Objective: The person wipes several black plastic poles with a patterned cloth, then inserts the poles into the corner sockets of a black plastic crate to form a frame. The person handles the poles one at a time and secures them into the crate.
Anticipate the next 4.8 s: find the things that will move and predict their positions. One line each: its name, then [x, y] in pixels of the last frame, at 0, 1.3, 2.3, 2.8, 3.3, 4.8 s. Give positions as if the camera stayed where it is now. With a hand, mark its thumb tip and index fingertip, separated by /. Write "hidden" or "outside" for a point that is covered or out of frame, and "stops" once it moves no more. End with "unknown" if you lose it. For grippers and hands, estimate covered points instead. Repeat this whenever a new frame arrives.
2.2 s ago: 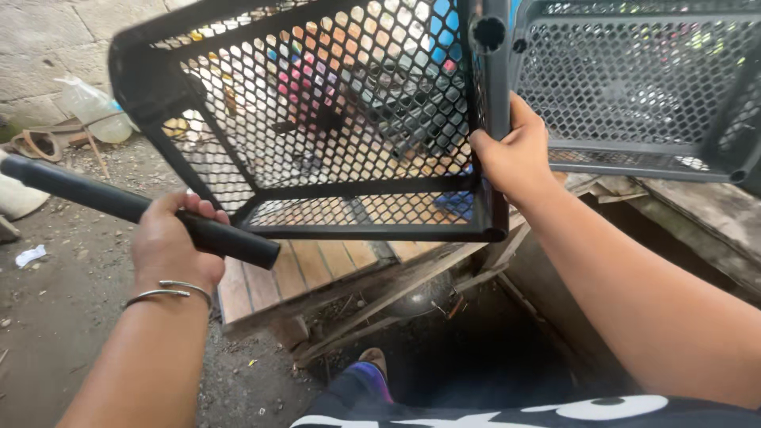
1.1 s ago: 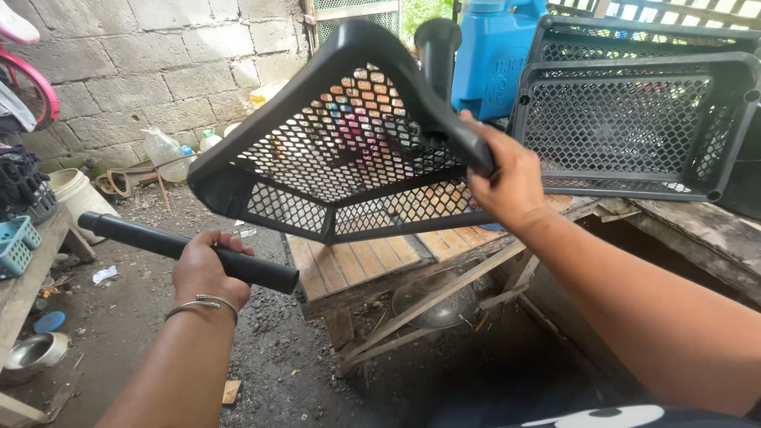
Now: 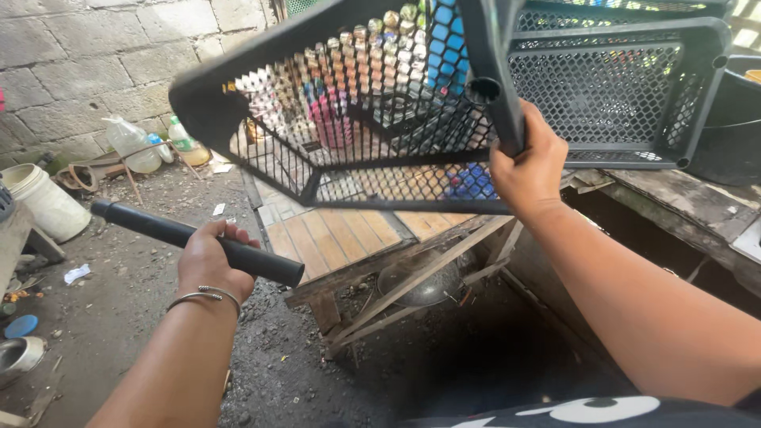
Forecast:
black plastic mesh crate: [357, 107] [351, 129] [342, 122] [376, 152] [374, 156] [372, 177]
black plastic pole: [196, 241] [198, 249] [201, 243] [237, 246] [291, 246] [231, 121]
left hand: [219, 223]/[221, 227] [221, 227]/[223, 232] [220, 225]/[223, 231] [254, 222]/[255, 231] [325, 219]/[308, 234] [247, 152]/[229, 139]
right hand: [502, 139]/[505, 101] [496, 152]/[502, 110] [496, 143]/[497, 100] [489, 186]/[496, 162] [460, 223]/[472, 212] [431, 201]/[438, 202]

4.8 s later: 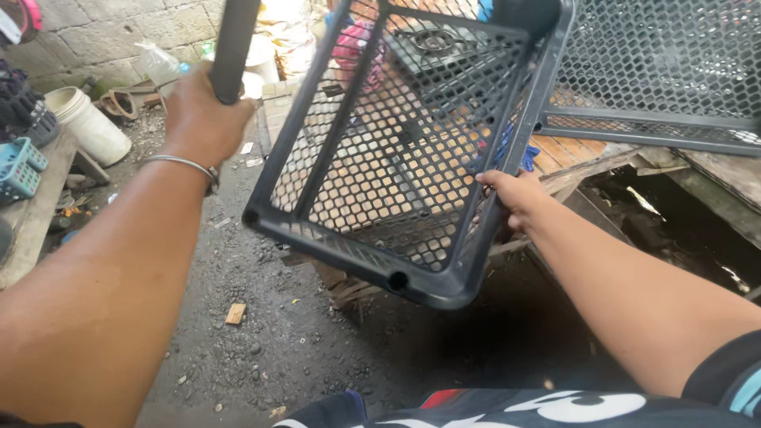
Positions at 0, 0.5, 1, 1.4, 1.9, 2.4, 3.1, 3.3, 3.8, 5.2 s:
black plastic mesh crate: [410, 143] [386, 148] [400, 149] [396, 147] [386, 146] [302, 117] [302, 117] [317, 129] [327, 138] [349, 147]
black plastic pole: [233, 59] [170, 88] [161, 101] [163, 120] [205, 96] [244, 105] [341, 112] [335, 107] [314, 102] [247, 96]
left hand: [254, 102]/[232, 84] [206, 115]/[189, 108] [199, 119]/[182, 116] [198, 126]/[185, 129] [226, 102]/[221, 99] [240, 90]/[249, 99] [263, 170]/[260, 159] [287, 193]/[271, 168] [293, 200]/[270, 170] [299, 201]/[275, 172]
right hand: [482, 177]/[491, 178] [432, 182]/[429, 195] [420, 179]/[422, 190] [414, 179]/[412, 197] [419, 173]/[462, 164] [295, 135]/[299, 127] [363, 78]/[377, 90] [364, 64]/[370, 75] [334, 54]/[340, 65] [224, 61]/[230, 55]

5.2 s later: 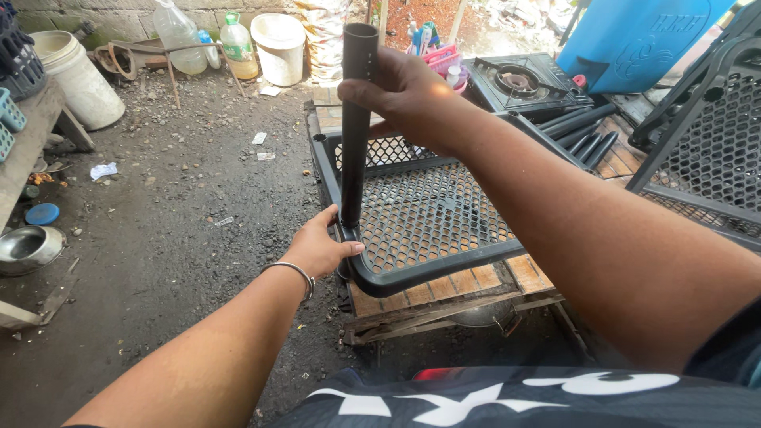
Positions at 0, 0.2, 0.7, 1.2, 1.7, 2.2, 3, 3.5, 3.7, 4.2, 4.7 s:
black plastic mesh crate: [440, 202] [439, 204] [450, 206] [460, 199] [467, 203] stops
black plastic pole: [354, 137] [347, 139] [347, 146] [337, 141] [342, 145] [339, 144] [336, 146] [343, 139] [341, 136] [341, 147] [340, 146]
left hand: [361, 249]/[332, 206] [361, 250]/[331, 207] [361, 253]/[332, 210] [366, 153]/[352, 154] [383, 167]/[367, 173] [375, 151]/[364, 174] [371, 161]/[360, 180] [385, 135]/[359, 149] [376, 123]/[362, 148] [386, 151]/[363, 172] [368, 145]/[357, 163]
right hand: [344, 93]/[343, 80] [335, 104]/[331, 79] [331, 114]/[349, 86] [398, 301]/[393, 239] [424, 281]/[405, 277] stops

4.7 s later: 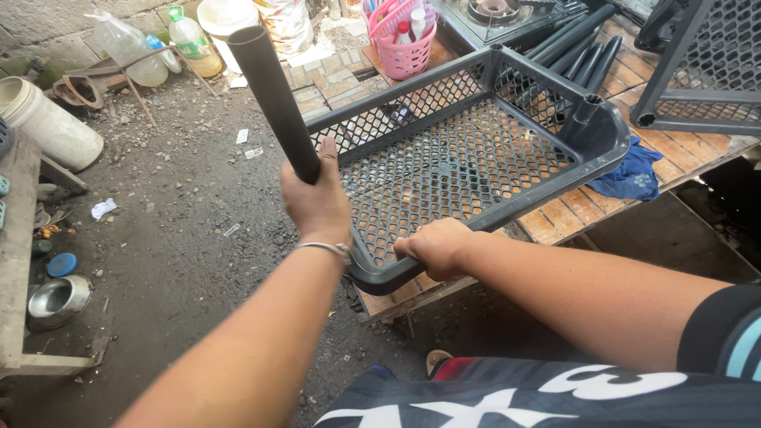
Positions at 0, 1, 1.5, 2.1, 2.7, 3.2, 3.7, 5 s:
black plastic mesh crate: [461, 164] [460, 163] [457, 165] [458, 158] [447, 164] [439, 164] [448, 166] [450, 169]
black plastic pole: [297, 149] [298, 147] [293, 140] [292, 136] [282, 140] [260, 128] [268, 96] [275, 142]
left hand: [328, 139]/[322, 162] [348, 165]/[335, 182] [332, 112]/[325, 141] [331, 124]/[327, 147] [349, 191]/[326, 195] [329, 204]/[317, 193] [329, 183]/[316, 167] [421, 198]/[351, 83]
right hand: [432, 265]/[405, 260] [432, 268]/[403, 261] [436, 266]/[405, 260] [432, 257]/[403, 253] [399, 220]/[403, 198] [569, 176]/[568, 174] [570, 206]/[573, 203] [590, 222]/[583, 209]

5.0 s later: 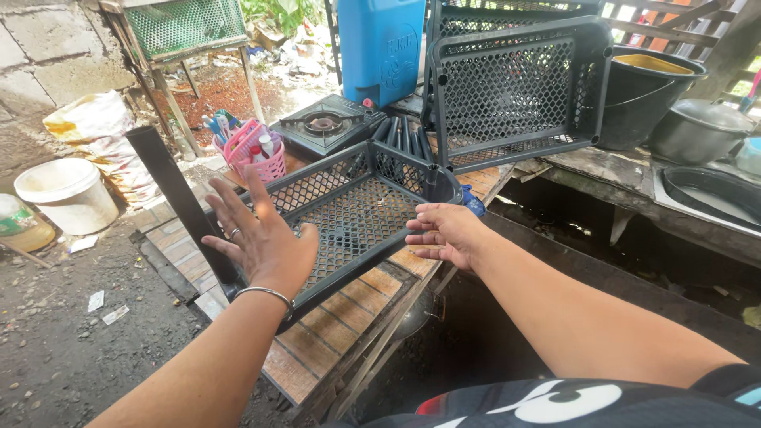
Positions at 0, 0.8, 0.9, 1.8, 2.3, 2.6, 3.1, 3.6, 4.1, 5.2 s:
black plastic pole: hidden hidden hidden hidden hidden hidden [415, 140] [409, 149] [407, 157] [426, 143]
left hand: [313, 228]/[243, 165] [369, 174]/[370, 188] [357, 158]/[389, 171] [328, 181]/[345, 193] [310, 149]/[347, 172] [315, 169]/[330, 179] [328, 151]/[336, 157] [330, 165]/[335, 170] [326, 177]/[330, 182] [334, 166]/[338, 169]
right hand: [420, 213]/[417, 210] [383, 140]/[401, 109] [361, 170]/[366, 127] [344, 221]/[327, 186] [371, 213]/[370, 204] [385, 213]/[393, 194] [430, 150]/[428, 146] [409, 176]/[410, 170] [408, 178]/[406, 175] [423, 136]/[428, 133]

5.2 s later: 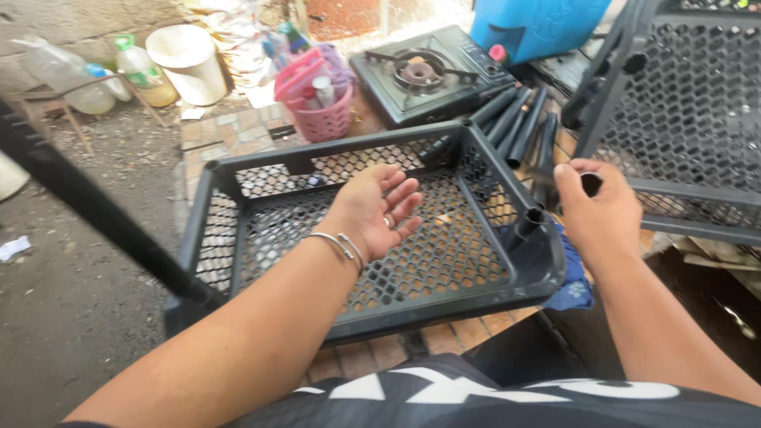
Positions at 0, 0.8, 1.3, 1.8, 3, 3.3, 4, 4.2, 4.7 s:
black plastic pole: [565, 181] [355, 234] [358, 233] [373, 220] [343, 217] [326, 257] [364, 209] [370, 219] [313, 215]
left hand: [394, 172]/[401, 177] [339, 275]/[321, 220] [330, 272]/[313, 255] [332, 262]/[325, 258] [370, 229]/[360, 208] [362, 248]/[358, 226] [329, 242]/[313, 205] [312, 231]/[299, 206] [345, 231]/[338, 216]
right hand: [564, 170]/[578, 163] [367, 241]/[364, 225] [376, 215]/[371, 211] [416, 173]/[405, 185] [308, 190]/[319, 185] [280, 231]/[292, 221] [342, 219]/[356, 201] [349, 221]/[363, 205] [265, 188]/[278, 164]

